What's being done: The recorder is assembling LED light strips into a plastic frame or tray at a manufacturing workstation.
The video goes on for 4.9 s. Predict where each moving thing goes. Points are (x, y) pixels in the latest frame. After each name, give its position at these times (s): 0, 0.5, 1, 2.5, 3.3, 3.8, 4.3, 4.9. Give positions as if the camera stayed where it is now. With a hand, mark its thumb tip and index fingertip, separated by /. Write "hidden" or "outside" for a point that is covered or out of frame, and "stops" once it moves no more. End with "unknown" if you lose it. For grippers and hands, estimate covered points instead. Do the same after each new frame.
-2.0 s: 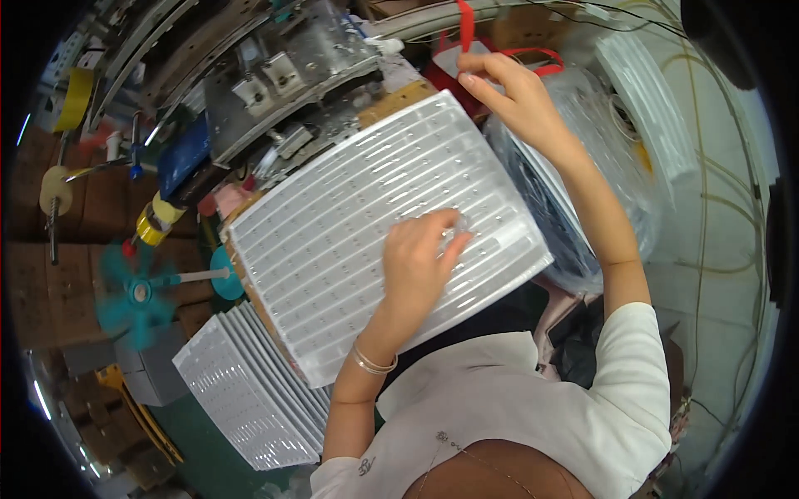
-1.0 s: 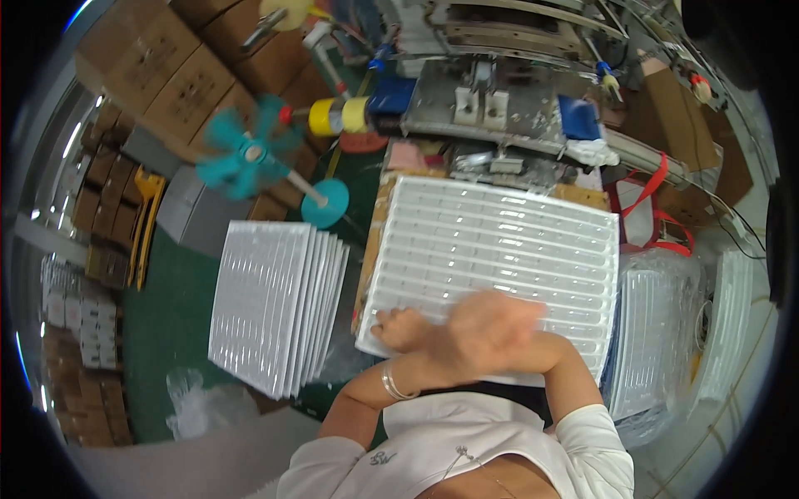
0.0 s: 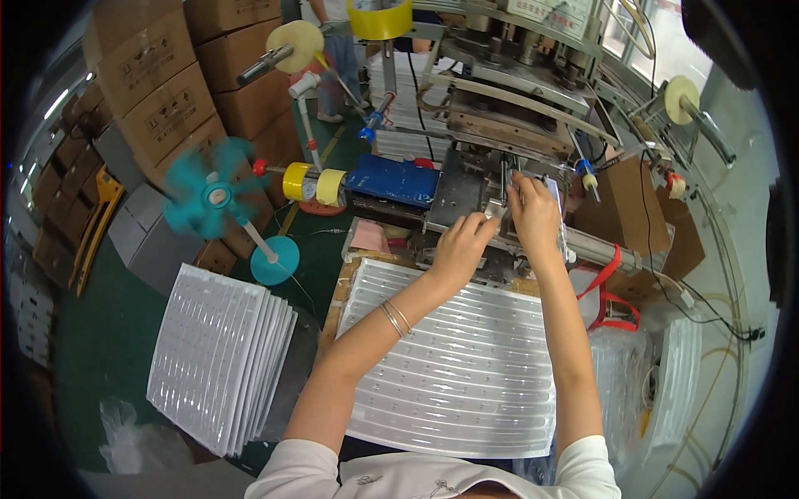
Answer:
clear plastic tube cap: (493, 215) (295, 314) (293, 341) (316, 352) hidden hidden hidden hidden
clear plastic tube cap: (513, 178) hidden hidden (337, 338) hidden hidden hidden hidden
clear plastic tube cap: hidden hidden hidden (534, 208) hidden hidden (506, 181) (316, 370)
clear plastic tube cap: hidden hidden hidden hidden hidden (524, 313) (536, 197) (506, 183)
left hand: (487, 236)/(496, 221) (290, 298)/(298, 290) (308, 341)/(298, 332) (341, 345)/(329, 332) (347, 416)/(352, 402) (370, 405)/(383, 392) (513, 205)/(514, 184) (309, 363)/(314, 360)
right hand: (509, 190)/(515, 178) (424, 340)/(421, 320) (343, 425)/(334, 415) (519, 203)/(535, 180) (390, 424)/(373, 418) (519, 320)/(518, 307) (531, 211)/(538, 196) (464, 311)/(462, 290)

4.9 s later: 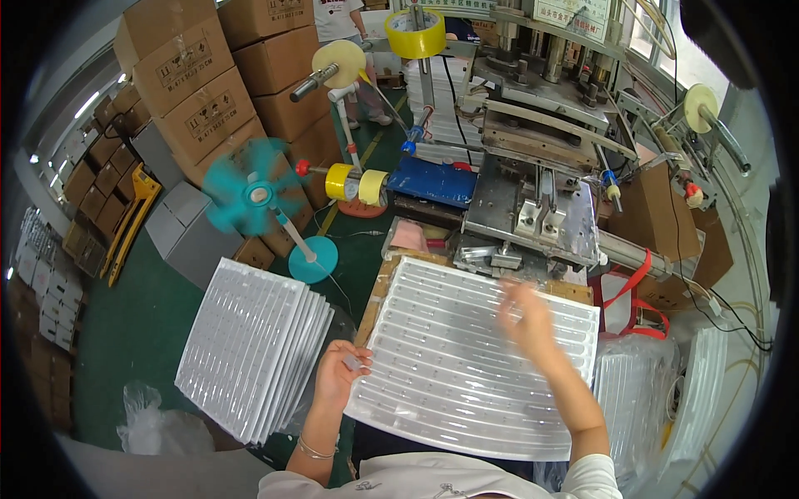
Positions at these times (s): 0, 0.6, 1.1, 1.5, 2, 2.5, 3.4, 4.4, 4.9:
clear plastic tube cap: (352, 362) hidden hidden hidden (361, 369) (356, 375) (331, 375) (359, 373) (419, 396)
left hand: (346, 354)/(351, 351) (407, 402)/(412, 391) (406, 398)/(409, 387) (404, 400)/(406, 387) (369, 371)/(368, 353) (367, 371)/(368, 356) (346, 367)/(346, 356) (368, 373)/(372, 354) (424, 393)/(428, 383)
right hand: (501, 309)/(500, 289) (432, 406)/(423, 397) (423, 402)/(423, 393) (424, 404)/(426, 395) (423, 404)/(425, 395) (422, 401)/(424, 391) (423, 398)/(424, 390) (433, 419)/(424, 412) (441, 435)/(438, 421)

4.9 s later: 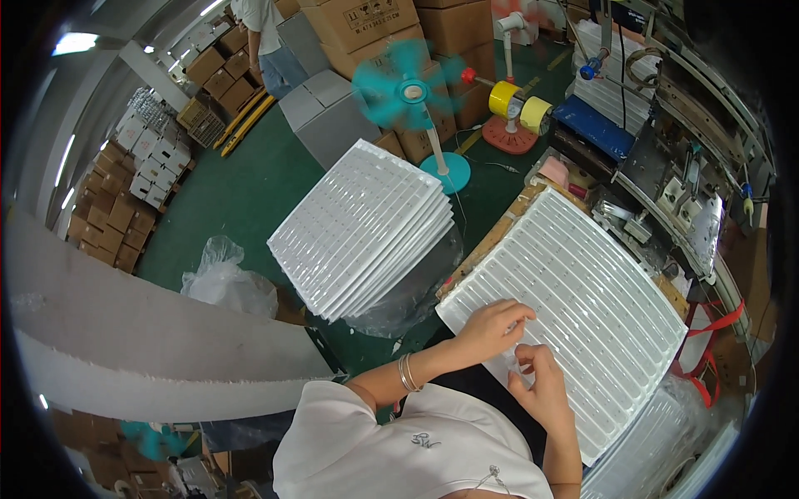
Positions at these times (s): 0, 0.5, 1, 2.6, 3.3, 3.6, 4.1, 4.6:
clear plastic tube cap: hidden hidden hidden (714, 174) (552, 245) hidden hidden hidden
clear plastic tube cap: (519, 363) (543, 357) (557, 355) (724, 249) (708, 201) hidden hidden hidden
clear plastic tube cap: hidden hidden hidden hidden hidden hidden (579, 356) (639, 356)
left hand: (519, 324)/(527, 316) (539, 340)/(548, 333) (549, 356)/(553, 343) (689, 202)/(688, 185) (543, 271)/(551, 241) (482, 348)/(499, 342) (505, 349)/(523, 343) (502, 365)/(515, 359)
right hand: (513, 374)/(519, 358) (528, 370)/(532, 367) (571, 346)/(569, 349) (711, 233)/(721, 232) (706, 186)/(712, 189) (583, 334)/(586, 328) (567, 356)/(569, 345) (635, 355)/(641, 348)

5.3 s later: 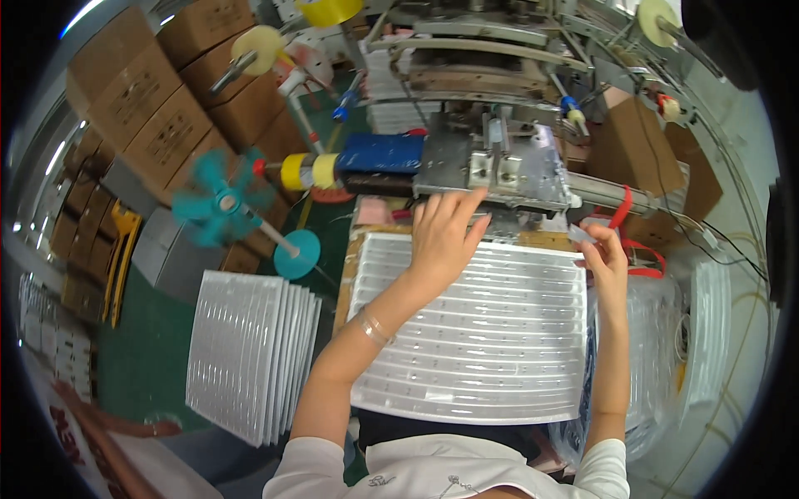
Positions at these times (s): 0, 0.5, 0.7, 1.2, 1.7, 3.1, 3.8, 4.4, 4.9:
clear plastic tube cap: (496, 131) (467, 197) (403, 274) (351, 330) (382, 341) hidden hidden hidden hidden
clear plastic tube cap: (581, 235) (512, 145) (500, 133) hidden hidden (495, 132) (482, 308) (455, 421) (468, 429)
clear plastic tube cap: hidden hidden hidden hidden hidden (565, 309) (538, 327) (505, 336) (507, 342)
left hand: (483, 223)/(482, 193) (471, 210)/(471, 188) (410, 284)/(405, 264) (331, 318)/(354, 313) (371, 335)/(381, 326) (506, 195)/(498, 168) (497, 313)/(498, 284) (481, 429)/(488, 410) (489, 443)/(501, 425)
right hand: (586, 243)/(586, 227) (509, 146)/(517, 134) (499, 142)/(509, 137) (499, 345)/(495, 331) (472, 398)/(464, 389) (565, 322)/(565, 304) (543, 335)/(545, 321) (507, 346)/(508, 332) (510, 351)/(511, 338)

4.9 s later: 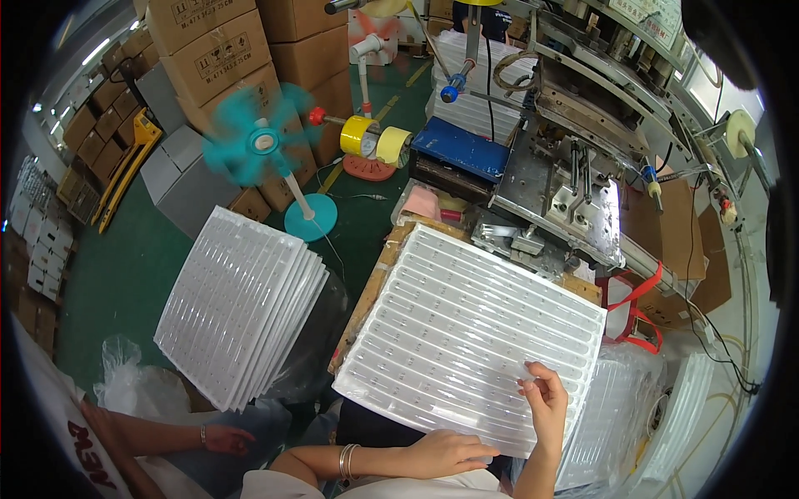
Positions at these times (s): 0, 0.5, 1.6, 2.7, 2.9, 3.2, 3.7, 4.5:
clear plastic tube cap: (474, 451) (481, 460) (480, 458) (479, 456) (479, 455) (477, 455) (468, 449) (457, 434)
clear plastic tube cap: (524, 373) (523, 373) (517, 371) (514, 370) (513, 369) (549, 348) (595, 196) (576, 177)
left hand: (482, 468)/(496, 452) (481, 470)/(488, 452) (480, 467)/(485, 451) (478, 466)/(483, 449) (477, 465)/(483, 448) (474, 465)/(480, 449) (467, 459)/(471, 443) (454, 442)/(461, 429)
right hand: (526, 383)/(529, 370) (524, 383)/(527, 370) (519, 382)/(522, 369) (518, 380)/(519, 368) (516, 380)/(517, 368) (546, 364)/(552, 346) (589, 190)/(598, 181) (574, 188)/(591, 180)

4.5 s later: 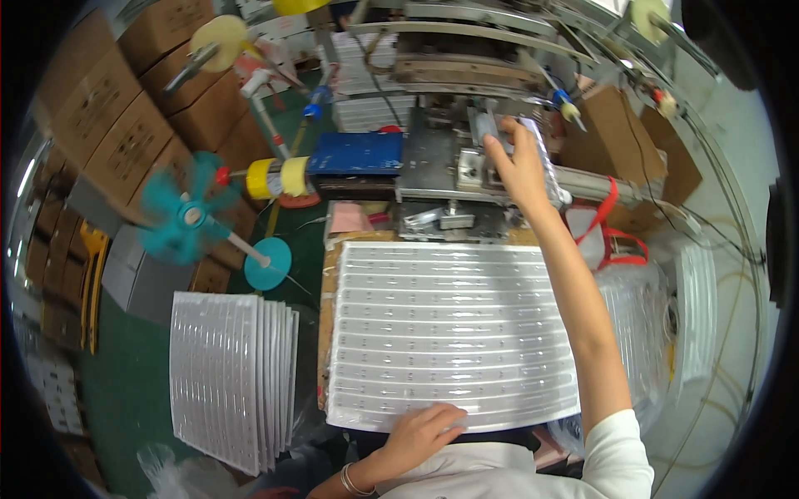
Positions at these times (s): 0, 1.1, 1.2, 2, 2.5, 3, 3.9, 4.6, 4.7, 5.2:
clear plastic tube cap: (487, 128) hidden hidden hidden (463, 348) (473, 375) (502, 419) (492, 439) (494, 443) (435, 371)
clear plastic tube cap: hidden (515, 363) (530, 342) (540, 149) (497, 125) hidden hidden hidden hidden hidden
left hand: (461, 430)/(463, 416) (467, 408)/(479, 396) (470, 403)/(484, 389) (501, 150)/(496, 125) (469, 357)/(466, 336) (477, 383)/(472, 364) (498, 415)/(499, 412) (486, 434)/(487, 429) (485, 432)/(492, 430) (440, 365)/(448, 356)
right hand: (487, 140)/(505, 124) (510, 370)/(503, 359) (525, 349)/(522, 333) (534, 157)/(537, 144) (492, 127)/(492, 117) (548, 281)/(547, 280) (518, 392)/(507, 378) (531, 378)/(522, 364) (540, 364)/(533, 348) (516, 408)/(506, 402)

